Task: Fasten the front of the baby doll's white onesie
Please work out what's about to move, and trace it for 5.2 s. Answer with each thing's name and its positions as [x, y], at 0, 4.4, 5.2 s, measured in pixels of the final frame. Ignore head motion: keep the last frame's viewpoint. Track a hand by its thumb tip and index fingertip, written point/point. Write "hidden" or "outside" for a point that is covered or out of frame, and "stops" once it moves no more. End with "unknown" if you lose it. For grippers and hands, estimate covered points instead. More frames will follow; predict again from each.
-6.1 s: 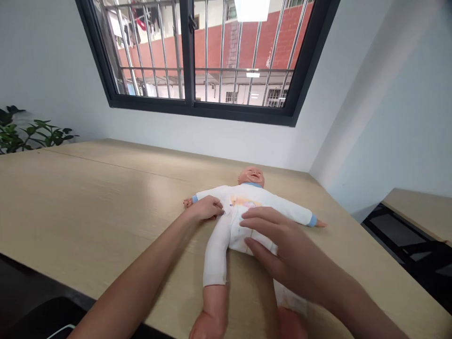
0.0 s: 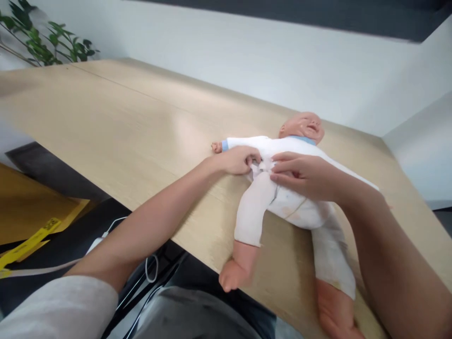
left hand: [246, 168]/[257, 165] [261, 149]/[272, 150] [277, 165]/[279, 173]

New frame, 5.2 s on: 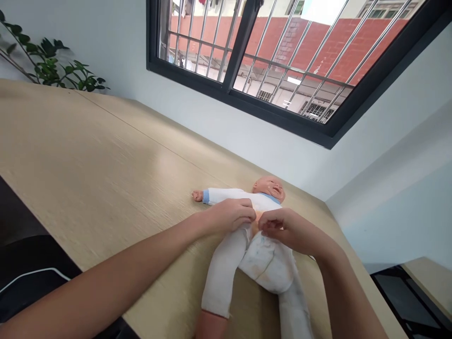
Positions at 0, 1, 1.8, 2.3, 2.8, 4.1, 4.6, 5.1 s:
left hand: [248, 218]/[250, 226] [247, 240]/[242, 239] [248, 229]/[246, 221] [247, 233]/[242, 229] [231, 223]/[222, 212] unknown
right hand: [267, 230]/[266, 239] [254, 239]/[261, 243] [263, 238]/[275, 243] [259, 228]/[256, 231] [247, 227]/[243, 234] unknown

